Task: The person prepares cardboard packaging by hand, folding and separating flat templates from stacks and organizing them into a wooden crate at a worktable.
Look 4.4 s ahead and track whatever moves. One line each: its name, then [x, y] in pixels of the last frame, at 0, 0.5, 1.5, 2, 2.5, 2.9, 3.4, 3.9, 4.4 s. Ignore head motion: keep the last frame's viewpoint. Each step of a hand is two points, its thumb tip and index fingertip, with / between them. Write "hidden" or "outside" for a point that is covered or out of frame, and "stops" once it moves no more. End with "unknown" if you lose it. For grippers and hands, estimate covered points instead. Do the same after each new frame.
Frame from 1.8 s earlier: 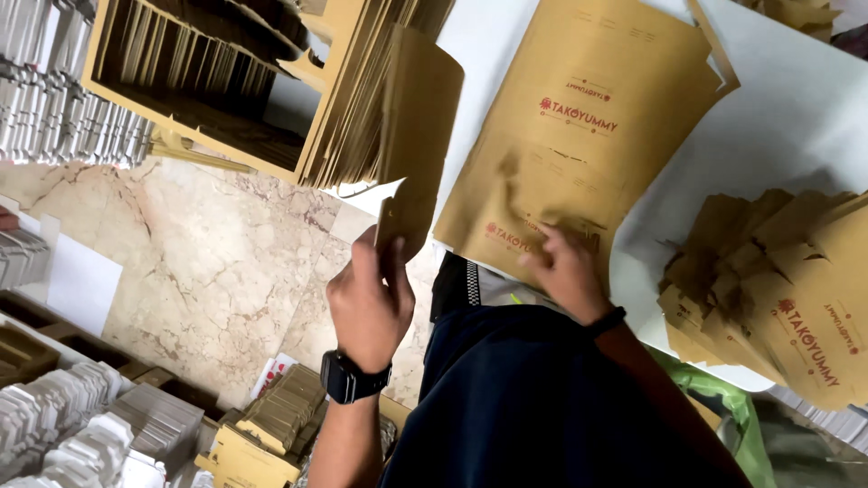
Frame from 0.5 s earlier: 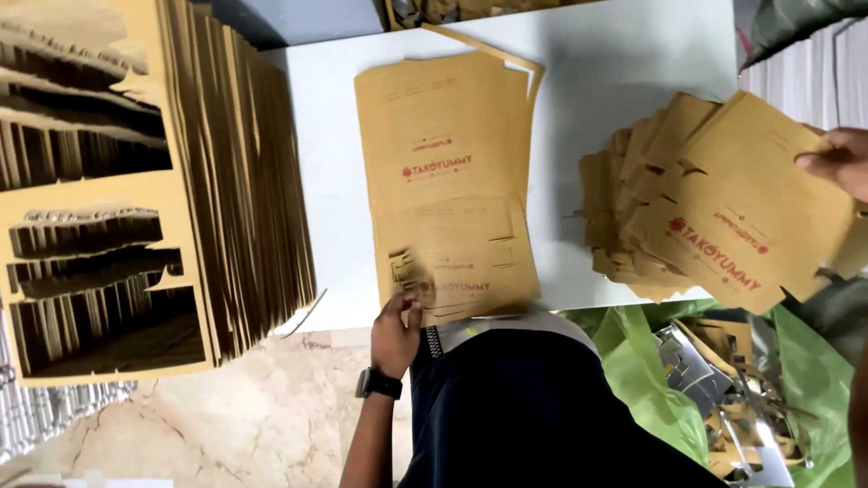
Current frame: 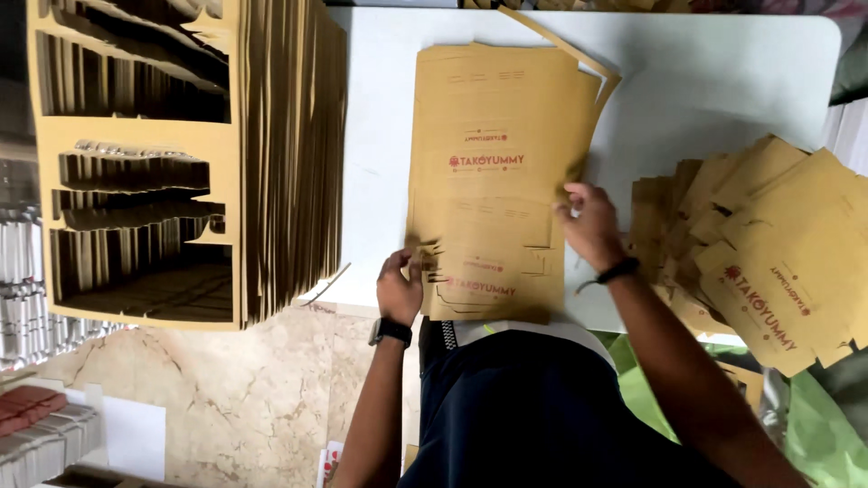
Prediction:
brown Takoyummy box blank: [495, 129] [495, 128] [456, 101] [509, 303] [529, 263] [506, 268] [497, 265] [492, 263] [489, 264]
foil-backed cardboard offcut frame: hidden hidden hidden hidden [319, 187] [412, 190] [413, 197] [410, 189] [408, 188]
left hand: [414, 261]/[411, 254] [412, 276]/[410, 271] [363, 273]/[359, 247] [463, 333]/[434, 318] [360, 311]/[378, 294] [428, 253]/[429, 248] [435, 259]/[428, 249] [431, 256]/[420, 248] [426, 254]/[420, 248]
right hand: [558, 203]/[572, 186] [549, 205]/[565, 194] [498, 166]/[500, 174] [551, 310]/[586, 310] unknown

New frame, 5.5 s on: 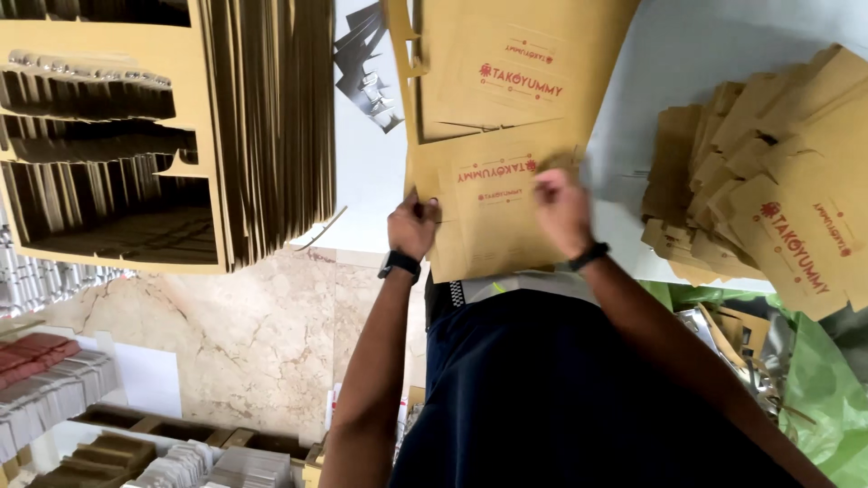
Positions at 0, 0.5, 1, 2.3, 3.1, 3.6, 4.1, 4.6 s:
foil-backed cardboard offcut frame: [414, 142] [413, 151] [410, 147] [411, 139] [425, 140] [445, 130] [446, 156] [427, 146]
left hand: [435, 199]/[425, 192] [431, 209]/[430, 214] [432, 219]/[426, 219] [449, 208]/[426, 214] [442, 177]/[435, 182] [450, 191]/[435, 176] [457, 188]/[461, 183] [436, 177]/[428, 179]
right hand: [537, 190]/[536, 180] [437, 218]/[447, 226] [446, 214]/[456, 230] [454, 231]/[464, 242] [452, 189]/[454, 217] [449, 192]/[456, 224] [494, 183]/[495, 198] [564, 174]/[570, 169]

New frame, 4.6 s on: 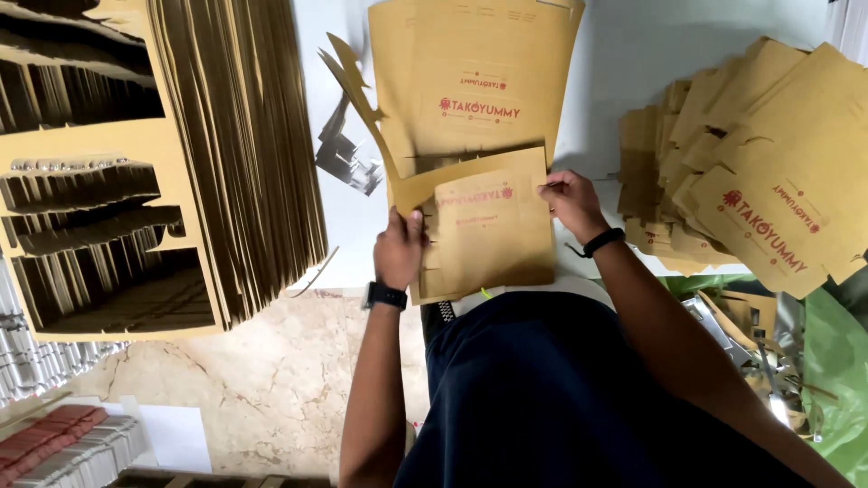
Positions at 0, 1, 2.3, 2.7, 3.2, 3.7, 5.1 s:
left hand: [415, 211]/[409, 213] [515, 181]/[464, 154] [528, 214]/[470, 154] [526, 216]/[472, 153] [528, 211]/[472, 153] [526, 214]/[472, 153] [518, 241]/[482, 168]
right hand: [538, 188]/[545, 183] [509, 178]/[517, 163] [529, 211]/[541, 216] [526, 208]/[526, 211] [520, 209]/[524, 212] [537, 227]/[541, 213] [512, 233]/[520, 206]

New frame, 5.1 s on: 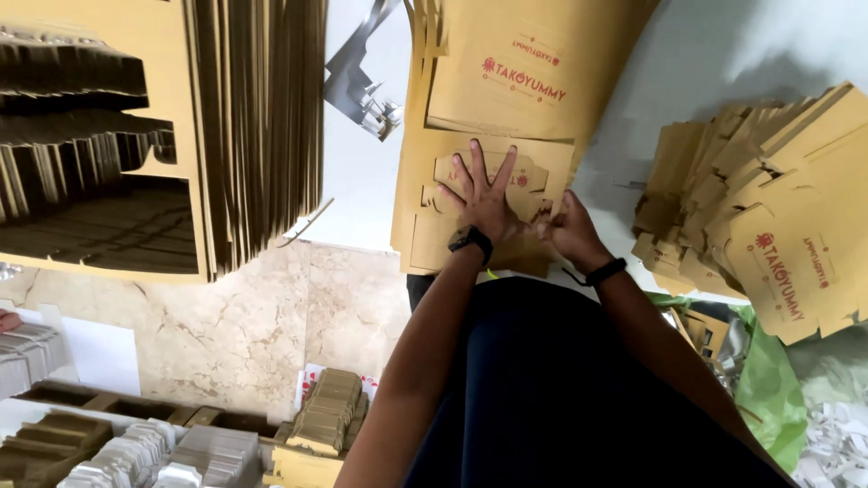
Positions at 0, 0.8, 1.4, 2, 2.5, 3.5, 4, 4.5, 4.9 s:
brown Takoyummy box blank: [486, 211] [484, 205] [480, 208] [485, 205] [479, 208] [487, 199] [472, 195] stops
foil-backed cardboard offcut frame: [414, 133] [411, 132] [413, 137] [428, 130] [421, 129] [423, 101] [428, 92] [479, 141] [588, 335]
left hand: [529, 232]/[511, 147] [416, 221]/[399, 218] [448, 262]/[436, 263] [462, 260]/[455, 266] [462, 264]/[457, 265] [426, 169]/[393, 152] [420, 139]/[406, 142] [477, 280]/[469, 291] outside/[589, 468]
right hand: [526, 222]/[539, 196] [532, 217]/[543, 198] [530, 223]/[552, 194] [473, 257]/[488, 229] [490, 226]/[492, 216] [525, 232]/[535, 205] [521, 232]/[512, 201] [576, 248]/[686, 159] [466, 319]/[484, 332]

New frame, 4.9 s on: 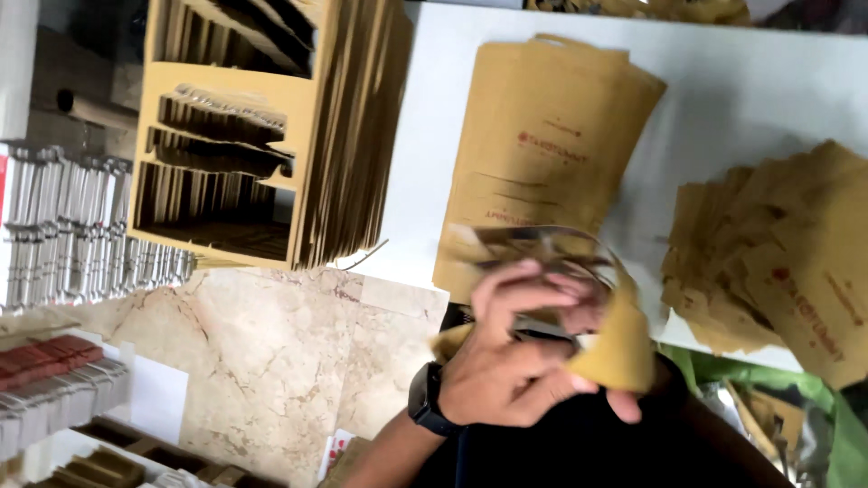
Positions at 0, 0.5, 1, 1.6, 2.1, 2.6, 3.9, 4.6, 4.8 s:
brown Takoyummy box blank: [488, 228] [488, 228] [488, 228] [488, 228] [488, 228] [488, 228] [488, 228] [488, 228] [502, 246]
foil-backed cardboard offcut frame: [590, 312] [526, 360] [526, 474] outside outside outside [736, 455] stops
left hand: [594, 387]/[569, 363] [502, 415]/[506, 343] outside/[468, 478] outside outside outside [534, 443]/[548, 428] [471, 335]/[464, 324] [494, 306]/[477, 308]
right hand: [491, 318]/[505, 321] [465, 414]/[468, 361] outside outside outside outside outside [520, 269]/[524, 251] [505, 226]/[518, 189]

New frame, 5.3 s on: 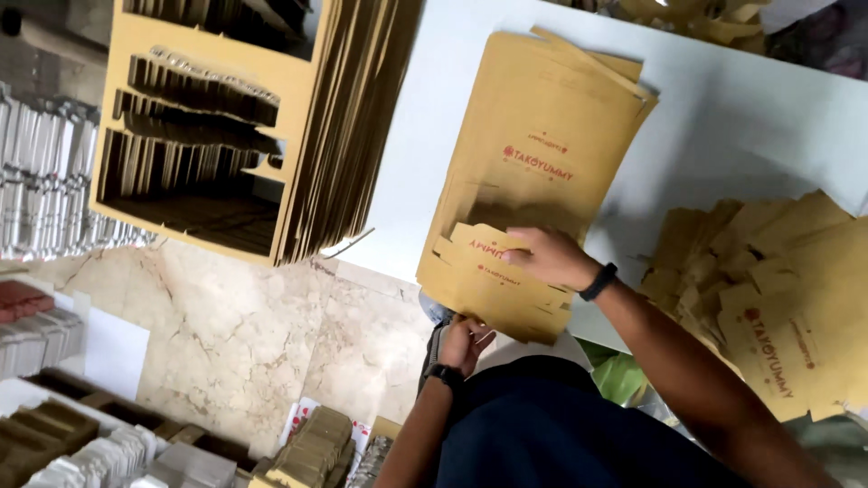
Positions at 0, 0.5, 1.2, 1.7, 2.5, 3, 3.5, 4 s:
brown Takoyummy box blank: [496, 281] outside [822, 338] [822, 338] [822, 338] [822, 338] hidden hidden
left hand: [485, 326]/[476, 309] [478, 304]/[482, 306] [465, 310]/[468, 314] [531, 297]/[539, 245] [546, 300]/[527, 241] [530, 294]/[531, 238] [525, 284]/[524, 238] [449, 268]/[436, 234]
right hand: [507, 249]/[510, 231] outside [703, 409]/[704, 403] [539, 314]/[557, 317] [538, 294]/[541, 292] [535, 282]/[531, 291] [526, 308]/[529, 290] [543, 304]/[550, 283]

